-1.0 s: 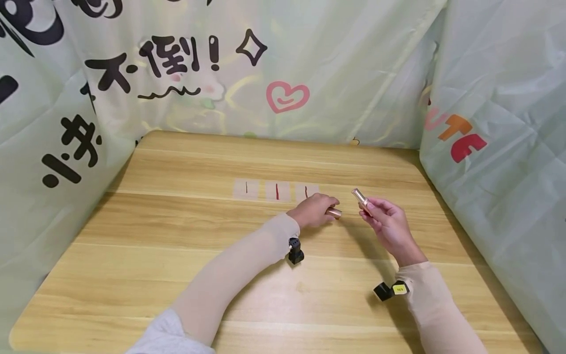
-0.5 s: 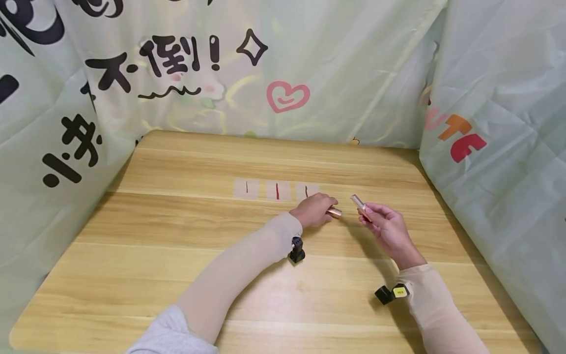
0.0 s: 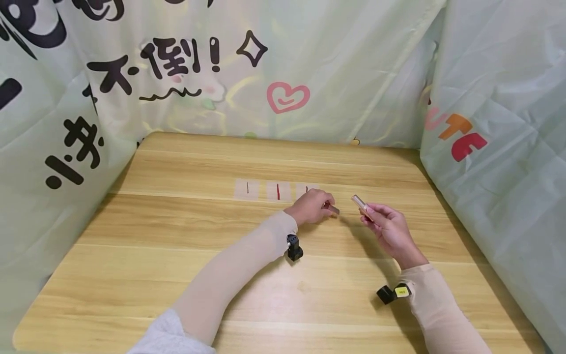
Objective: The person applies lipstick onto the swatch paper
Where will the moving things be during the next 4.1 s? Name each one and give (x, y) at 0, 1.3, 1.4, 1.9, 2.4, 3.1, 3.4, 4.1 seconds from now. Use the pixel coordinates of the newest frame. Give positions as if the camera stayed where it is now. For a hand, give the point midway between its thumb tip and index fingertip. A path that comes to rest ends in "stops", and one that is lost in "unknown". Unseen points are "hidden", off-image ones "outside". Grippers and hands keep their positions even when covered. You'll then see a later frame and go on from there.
rose-gold lipstick tube: (363, 206) (357, 206) (357, 206) (352, 205) (351, 206) (354, 200) stops
rose-gold lipstick cap: (333, 208) (338, 198) (338, 198) (337, 198) (336, 197) (340, 192) stops
left hand: (338, 211) (343, 199) (343, 199) (341, 199) (337, 198) (321, 185) (308, 184) (276, 189)
right hand: (371, 208) (363, 205) (362, 204) (356, 201) (352, 198) stops

